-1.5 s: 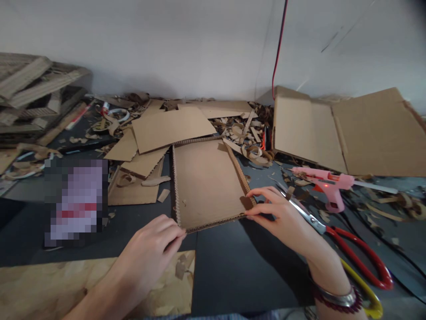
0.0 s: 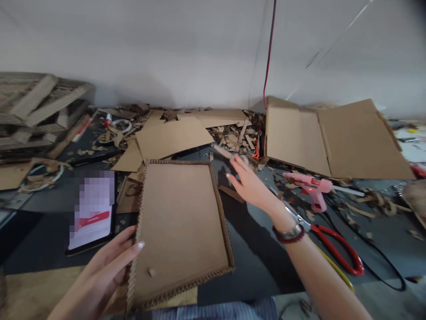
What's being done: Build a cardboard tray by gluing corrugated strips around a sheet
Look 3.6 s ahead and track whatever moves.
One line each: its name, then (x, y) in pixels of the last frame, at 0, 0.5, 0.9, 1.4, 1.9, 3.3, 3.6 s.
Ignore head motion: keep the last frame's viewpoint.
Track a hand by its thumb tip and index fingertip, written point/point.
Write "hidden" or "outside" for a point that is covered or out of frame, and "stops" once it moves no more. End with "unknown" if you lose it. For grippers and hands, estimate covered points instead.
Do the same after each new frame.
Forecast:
shallow cardboard tray: hidden (186, 225) (193, 226) (199, 227) (202, 226) (195, 228) (165, 169)
right hand: (228, 180)/(224, 171) (227, 157)/(222, 157) (230, 163)/(230, 165) (233, 164)/(234, 168) (232, 163)/(231, 168) (234, 162)/(232, 164) (246, 151)/(237, 162)

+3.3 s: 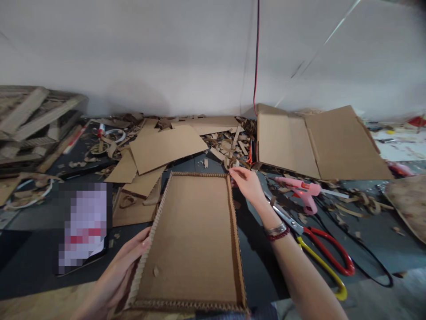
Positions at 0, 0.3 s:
shallow cardboard tray: (193, 238) (162, 181)
left hand: (155, 237)/(158, 224) (138, 217)/(134, 202)
right hand: (229, 170)/(228, 171) (240, 159)/(232, 170)

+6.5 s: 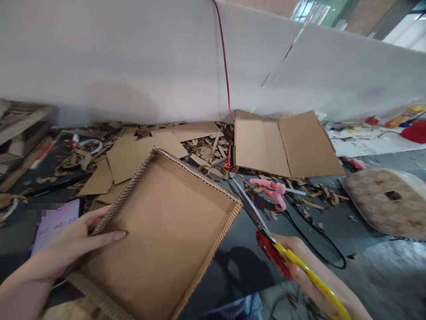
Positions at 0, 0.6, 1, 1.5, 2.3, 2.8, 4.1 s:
shallow cardboard tray: (163, 233) (169, 223) (181, 231) (195, 209) stops
scissors with red and yellow handles: (276, 246) (263, 224) (260, 220) (259, 221) (257, 227) (260, 233) hidden
corrugated cardboard sheet: (143, 154) (143, 154) (143, 154) (143, 154) (129, 113) (149, 189) (168, 234)
left hand: (129, 230)/(133, 212) (156, 220)/(159, 211) (156, 226)/(157, 219) (158, 227)/(161, 223) (101, 134)/(111, 124) (120, 181)/(128, 182) (140, 210)/(147, 201)
right hand: (298, 269)/(284, 271) (262, 230)/(269, 223) (241, 230)/(239, 223) (263, 231)/(259, 218) (260, 234)/(261, 224) (265, 242)/(267, 234) unknown

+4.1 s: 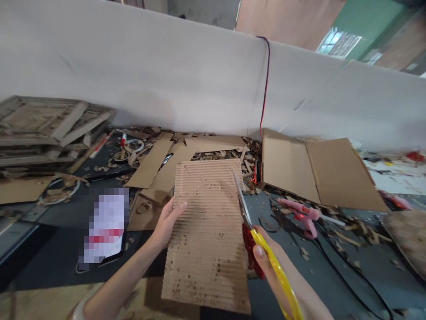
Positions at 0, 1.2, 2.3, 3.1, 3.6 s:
scissors with red and yellow handles: hidden (252, 241) (241, 241) (242, 245) (237, 237)
corrugated cardboard sheet: (208, 233) (205, 245) (199, 243) (196, 246) (197, 245)
left hand: (187, 206)/(190, 198) (185, 211)/(189, 210) (179, 215)/(181, 210) (177, 225)/(180, 218) (175, 233)/(181, 225)

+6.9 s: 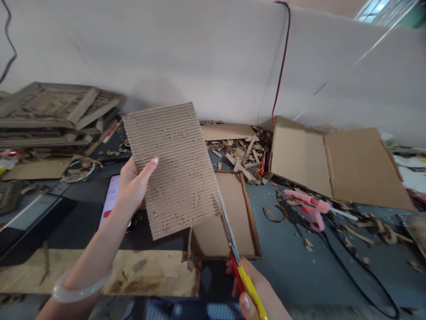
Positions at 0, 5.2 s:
corrugated cardboard sheet: (174, 169) (199, 217)
left hand: (158, 158)/(155, 154) (190, 216)/(186, 205)

